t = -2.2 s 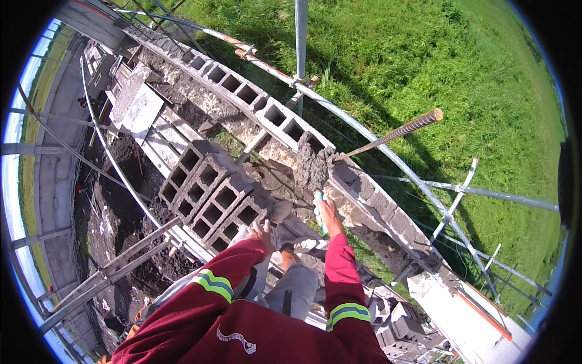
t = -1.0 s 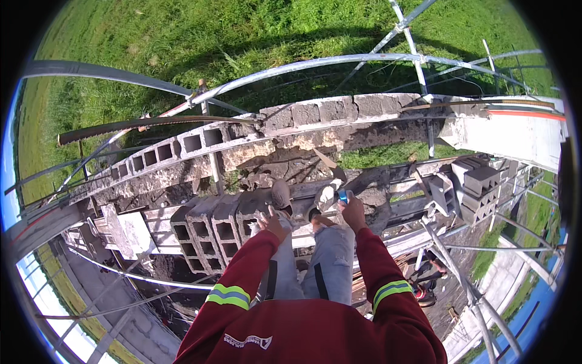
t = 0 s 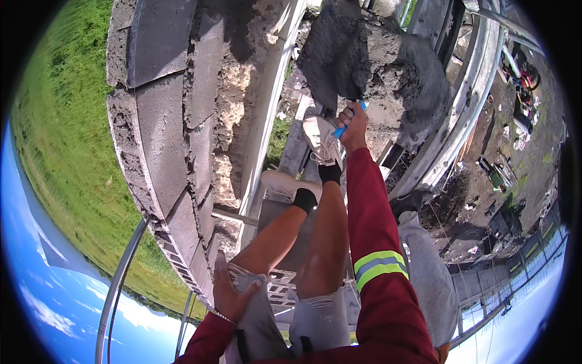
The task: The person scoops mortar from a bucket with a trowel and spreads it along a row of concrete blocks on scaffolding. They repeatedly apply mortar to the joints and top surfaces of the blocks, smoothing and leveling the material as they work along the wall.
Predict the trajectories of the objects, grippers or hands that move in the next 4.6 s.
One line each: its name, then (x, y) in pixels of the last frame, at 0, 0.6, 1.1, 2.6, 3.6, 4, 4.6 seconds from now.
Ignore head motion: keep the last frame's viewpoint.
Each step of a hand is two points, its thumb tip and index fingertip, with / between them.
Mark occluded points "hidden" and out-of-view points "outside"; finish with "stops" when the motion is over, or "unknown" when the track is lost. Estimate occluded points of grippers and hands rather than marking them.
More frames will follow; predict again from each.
trowel with blue handle: (364, 102) (439, 201) (193, 276) (186, 233) (442, 108) (451, 91) (404, 120)
left hand: (257, 284)/(221, 256) (279, 264)/(244, 242) (265, 259)/(238, 250) (342, 282)/(317, 272) (265, 276)/(235, 253) (239, 278)/(210, 246) (241, 272)/(211, 237)
right hand: (350, 100)/(349, 103) (414, 241)/(427, 245) (217, 296)/(221, 294) (201, 249)/(201, 234) (432, 138)/(438, 137) (442, 106)/(449, 109) (394, 131)/(396, 136)

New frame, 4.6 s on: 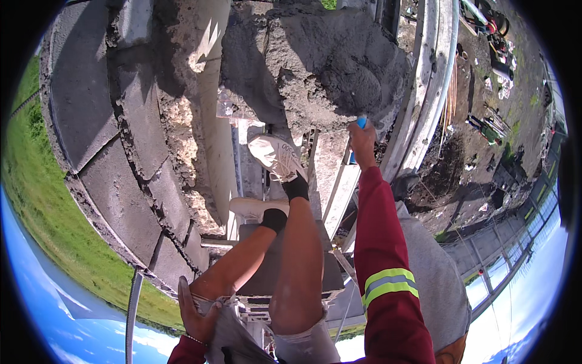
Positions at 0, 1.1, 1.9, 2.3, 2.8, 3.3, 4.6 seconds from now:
trowel with blue handle: (360, 109) outside (157, 285) (152, 277) (168, 281) (163, 286) (392, 71)
left hand: (219, 307)/(184, 280) (251, 296)/(221, 283) (295, 318)/(279, 305) (312, 307)/(295, 296) (308, 312)/(291, 298) (263, 304)/(242, 296) (207, 304)/(173, 278)
right hand: (351, 125)/(355, 130) outside (159, 286)/(150, 279) (172, 281)/(167, 277) (186, 287)/(181, 280) (182, 292)/(175, 284) (394, 83)/(398, 71)

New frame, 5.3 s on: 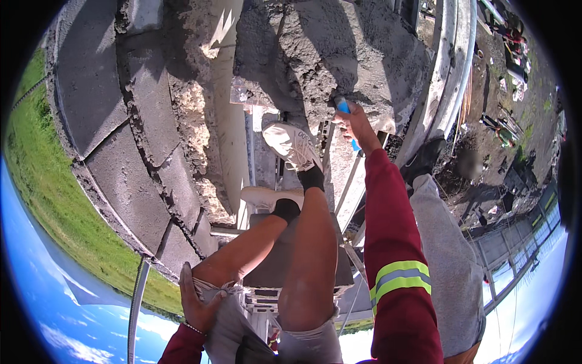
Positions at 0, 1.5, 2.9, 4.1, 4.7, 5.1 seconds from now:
trowel with blue handle: (338, 98) (168, 292) (163, 269) (350, 129) (364, 132) (301, 280)
left hand: (221, 294)/(187, 265) (299, 293)/(273, 283) (313, 303)/(291, 289) (246, 311)/(212, 286) (256, 308)/(225, 285) (269, 282)/(237, 266)
right hand: (335, 116)/(340, 116) (169, 298)/(167, 286) (166, 270)/(160, 265) (333, 135)/(335, 140) (343, 148)/(348, 154) (329, 309)/(340, 305)

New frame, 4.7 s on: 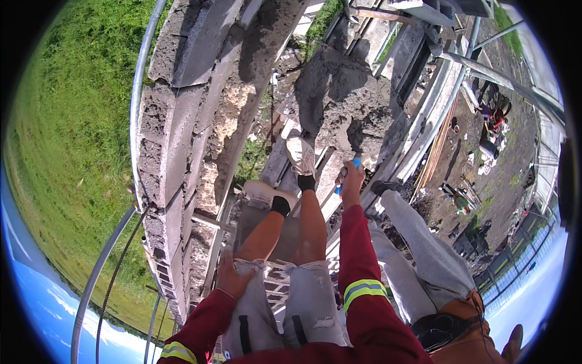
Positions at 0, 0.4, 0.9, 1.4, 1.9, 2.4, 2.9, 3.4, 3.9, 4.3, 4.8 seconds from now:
trowel with blue handle: (361, 155) (361, 181) (187, 234) (148, 245) (160, 248) (225, 185) (406, 141) (370, 138) (357, 134) (373, 157) (362, 167)
left hand: (255, 271)/(228, 248) (271, 248)/(239, 235) (265, 240)/(239, 237) (288, 261)/(272, 260) (302, 262)/(290, 259) (265, 244)/(238, 240) (246, 258)/(220, 241) (236, 260)/(213, 227) (236, 252)/(215, 219) unknown
right hand: (347, 161)/(349, 165) (358, 214)/(364, 212) (201, 238)/(205, 227) (165, 249)/(161, 241) (175, 255)/(176, 247) (251, 195)/(249, 180) (393, 155)/(400, 154) (366, 151)/(373, 146) (350, 149)/(355, 150) (360, 164)/(368, 167) (349, 180)/(357, 180)

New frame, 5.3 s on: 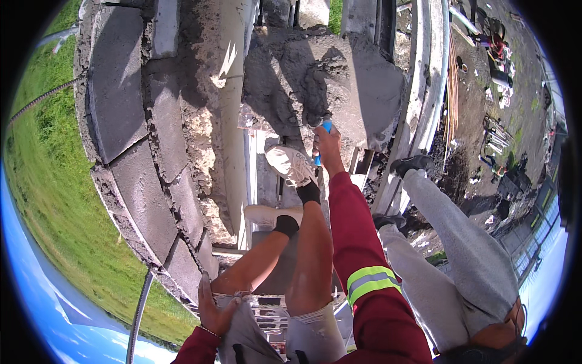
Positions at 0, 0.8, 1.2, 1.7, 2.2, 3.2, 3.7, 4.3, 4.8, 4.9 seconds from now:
trowel with blue handle: (323, 116) (264, 324) (177, 329) (176, 308) (174, 285) (188, 306) (175, 308) (291, 335) (299, 335) (298, 336)
left hand: (238, 302)/(205, 276) (240, 315)/(222, 301) (326, 319)/(339, 310) (369, 328)/(372, 309) (435, 301)/(440, 278) (426, 300)/(430, 277) (352, 312)/(359, 291) (284, 336)/(288, 330) (304, 339)/(308, 335) (303, 340)/(307, 337)
right hand: (315, 128)/(320, 132) (333, 344)/(340, 345) (188, 341)/(187, 336) (176, 308)/(171, 300) (189, 287)/(187, 280) (199, 305)/(197, 303) (187, 312)/(176, 302) (236, 340)/(232, 326) (123, 363)/(114, 357) outside/(116, 358)

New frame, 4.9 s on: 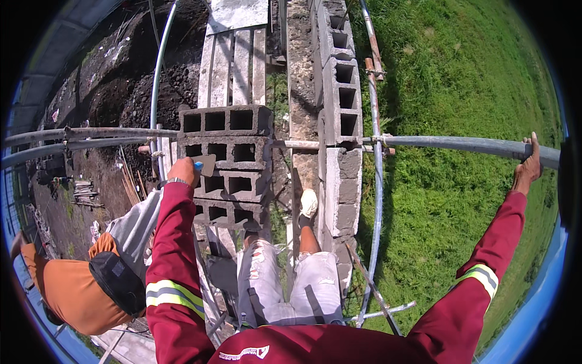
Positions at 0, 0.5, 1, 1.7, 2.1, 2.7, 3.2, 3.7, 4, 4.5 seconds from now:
trowel with blue handle: (201, 166) (204, 165) (201, 167) (207, 160) (205, 127) (174, 100) (205, 105) (225, 107) stops
black mortar bucket with red handle: hidden hidden hidden hidden hidden (148, 276) (148, 276) (148, 276) (148, 276) (64, 112)
left hand: (193, 168)/(190, 167) (194, 163)/(193, 162) (201, 170)/(201, 172) (206, 165)/(201, 167) (206, 132)/(196, 142) (177, 101)/(177, 99) (220, 103)/(217, 103) (250, 95)/(244, 103) (236, 56)/(237, 71) (242, 33)/(241, 64)
right hand: (532, 135)/(529, 141) (525, 138)/(529, 144) (524, 148)/(526, 152) (514, 138)/(512, 143) (419, 77)/(418, 82) (313, 6)/(315, 12) (203, 3)/(205, 7) (225, 14)/(229, 17) (191, 25)/(198, 30) (47, 138)/(57, 137)

